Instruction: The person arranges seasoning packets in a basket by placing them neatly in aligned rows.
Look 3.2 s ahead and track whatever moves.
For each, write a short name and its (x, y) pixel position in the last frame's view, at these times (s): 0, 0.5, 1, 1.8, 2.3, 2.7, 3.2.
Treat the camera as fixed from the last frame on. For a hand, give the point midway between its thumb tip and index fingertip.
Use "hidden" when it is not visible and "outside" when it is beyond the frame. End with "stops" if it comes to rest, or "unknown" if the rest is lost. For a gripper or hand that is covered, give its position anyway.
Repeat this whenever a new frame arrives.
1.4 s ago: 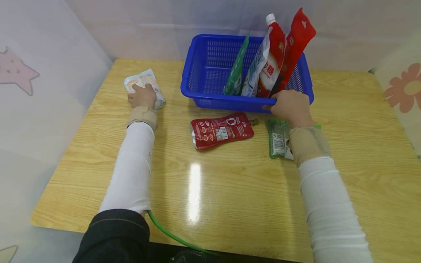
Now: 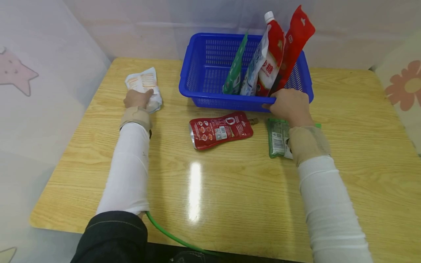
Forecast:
white and orange seasoning packet: (145, 88) (146, 89) (145, 90) (148, 90) (140, 78) (134, 54) (146, 34)
left hand: (147, 91) (143, 88) (143, 88) (152, 89) (144, 73) (133, 51) (151, 33)

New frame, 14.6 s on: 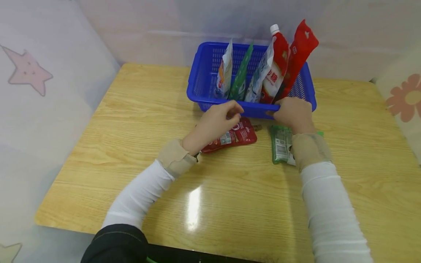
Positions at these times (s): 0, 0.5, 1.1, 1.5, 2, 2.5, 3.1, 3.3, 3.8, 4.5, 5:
red Heinz ketchup pouch: (227, 136) (227, 136) (227, 134) (227, 134) (226, 135) (227, 135) (225, 136) (224, 136) (219, 134) (228, 125) (223, 103)
left hand: (246, 111) (237, 125) (230, 134) (228, 136) (228, 138) (229, 135) (232, 133) (236, 131) (224, 135) (229, 126) (228, 101)

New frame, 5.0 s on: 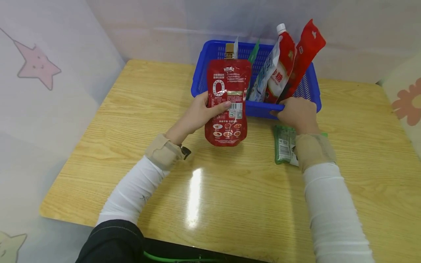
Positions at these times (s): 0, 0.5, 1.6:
red Heinz ketchup pouch: (228, 102) (218, 85) (191, 55)
left hand: (233, 100) (222, 82) (200, 53)

